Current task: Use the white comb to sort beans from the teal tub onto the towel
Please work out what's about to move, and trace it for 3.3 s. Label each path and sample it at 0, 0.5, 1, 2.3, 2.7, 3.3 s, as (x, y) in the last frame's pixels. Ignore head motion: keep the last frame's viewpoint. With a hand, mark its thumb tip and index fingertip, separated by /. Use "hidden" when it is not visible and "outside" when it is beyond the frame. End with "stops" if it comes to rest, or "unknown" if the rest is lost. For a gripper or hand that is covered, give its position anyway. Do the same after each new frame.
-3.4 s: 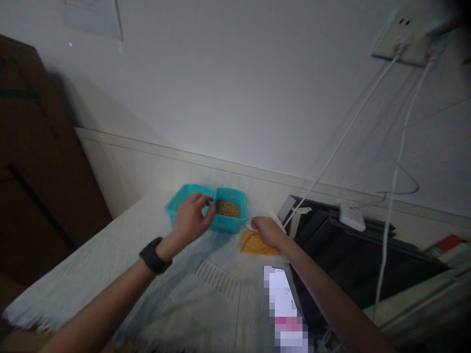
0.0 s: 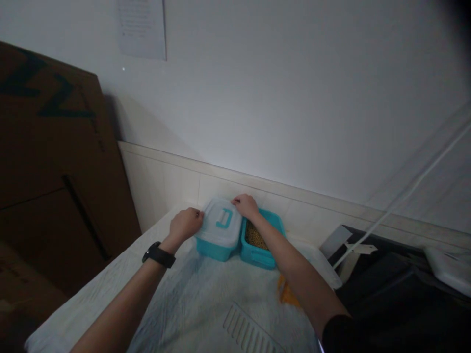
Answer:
clear lid with teal handle: (319, 267) (319, 267) (308, 264) (403, 253) (423, 266) (284, 248)
right hand: (233, 201)/(232, 202) (234, 203)/(235, 204) (327, 259)/(328, 260) (420, 257)/(416, 256) (429, 276)/(421, 269) (282, 275)/(276, 256)

